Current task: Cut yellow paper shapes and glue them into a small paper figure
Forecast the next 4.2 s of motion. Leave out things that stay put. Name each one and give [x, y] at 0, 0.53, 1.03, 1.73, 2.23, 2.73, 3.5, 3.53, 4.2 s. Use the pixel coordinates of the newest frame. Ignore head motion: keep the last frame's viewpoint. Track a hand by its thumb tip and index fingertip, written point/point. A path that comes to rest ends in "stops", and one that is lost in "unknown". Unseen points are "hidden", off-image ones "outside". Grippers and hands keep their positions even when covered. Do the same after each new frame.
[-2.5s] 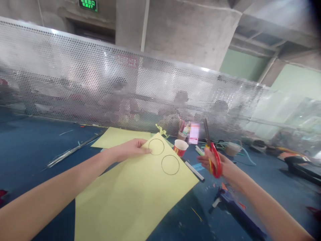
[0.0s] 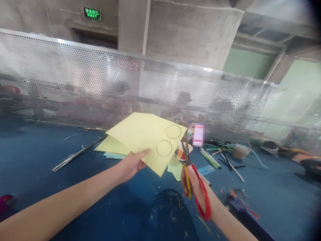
yellow paper sheet with two drawn circles: [146, 137] [172, 168] [159, 170] [126, 146] [128, 160] stops
scissors with red and yellow handles: [191, 171] [209, 170] [191, 149] [171, 142] [168, 147] stops
right hand: [184, 167]/[183, 181] [187, 165]/[180, 160] [167, 152]/[160, 145] [170, 132]/[165, 150] [162, 142]/[168, 159] [161, 145]/[168, 160] [161, 139]/[172, 162] stops

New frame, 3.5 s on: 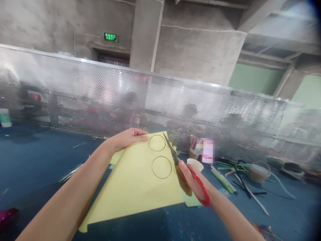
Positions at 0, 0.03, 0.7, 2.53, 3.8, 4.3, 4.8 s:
yellow paper sheet with two drawn circles: [139, 182] [139, 182] [140, 181] [173, 148] [166, 167] [162, 173] [169, 169]
scissors with red and yellow handles: [183, 169] [183, 169] [181, 170] [204, 163] [190, 169] [186, 172] [194, 155]
left hand: [151, 139]/[154, 140] [151, 139]/[154, 140] [150, 139]/[154, 138] [187, 204]/[178, 172] [180, 189]/[178, 183] [173, 203]/[174, 204] [159, 167]/[155, 174]
right hand: [176, 161]/[188, 189] [176, 160]/[188, 189] [176, 160]/[186, 190] [196, 148]/[194, 170] [187, 167]/[191, 172] [184, 174]/[186, 174] [185, 164]/[192, 161]

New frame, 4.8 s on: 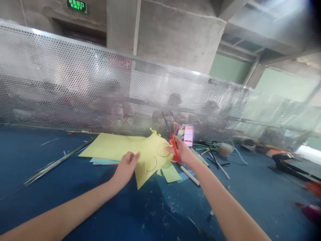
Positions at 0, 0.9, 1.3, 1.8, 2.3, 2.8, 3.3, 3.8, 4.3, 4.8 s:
yellow paper sheet with two drawn circles: [149, 155] [146, 152] [142, 151] [139, 202] [112, 174] [98, 174] [106, 189] [109, 190] [107, 192] [103, 193]
scissors with red and yellow handles: [173, 139] [178, 135] [177, 140] [161, 163] [171, 142] [159, 160] [157, 158] [156, 157] stops
left hand: [139, 155]/[137, 161] [127, 136]/[126, 139] [141, 135]/[135, 128] unknown
right hand: [164, 149]/[170, 145] [169, 146]/[176, 141] [168, 156]/[175, 150] [159, 181]/[166, 172] [173, 136]/[163, 152] [156, 152]/[159, 176] [151, 153]/[158, 176] [149, 151]/[160, 176] [149, 150]/[160, 179] [149, 150]/[162, 177]

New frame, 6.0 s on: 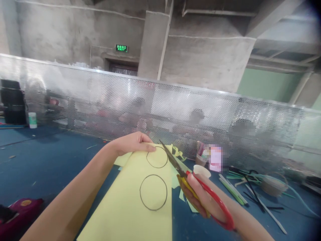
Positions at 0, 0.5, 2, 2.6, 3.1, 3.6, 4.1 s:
yellow paper sheet with two drawn circles: [134, 204] [142, 200] [158, 161] [150, 153] [165, 167] [155, 160] [139, 147]
scissors with red and yellow handles: [190, 181] [194, 181] [192, 178] [203, 182] [215, 162] [207, 162] [173, 190]
left hand: [157, 150]/[154, 155] [159, 145]/[155, 144] [156, 169]/[159, 165] [151, 160]/[152, 158] [167, 200]/[169, 180] [168, 158]/[168, 157] [150, 139]/[151, 144]
right hand: [184, 171]/[194, 197] [187, 169]/[196, 194] [186, 162]/[191, 187] [198, 171]/[200, 187] [194, 161]/[202, 162] [189, 159]/[197, 164] [171, 169]/[167, 199]

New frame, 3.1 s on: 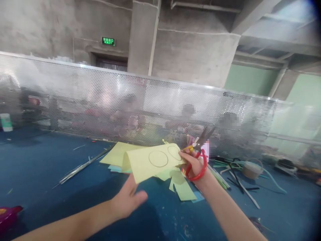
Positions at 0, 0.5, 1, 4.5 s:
yellow paper sheet with two drawn circles: [151, 161] [140, 155] [124, 143] [131, 153]
scissors with red and yellow handles: [197, 153] [189, 154] [157, 182] [166, 178]
left hand: [150, 192]/[154, 173] [152, 153]/[154, 152] [134, 135]/[136, 140] [145, 148]/[151, 146]
right hand: [178, 153]/[186, 154] [172, 151]/[180, 156] [155, 163]/[151, 192] [170, 157]/[159, 183]

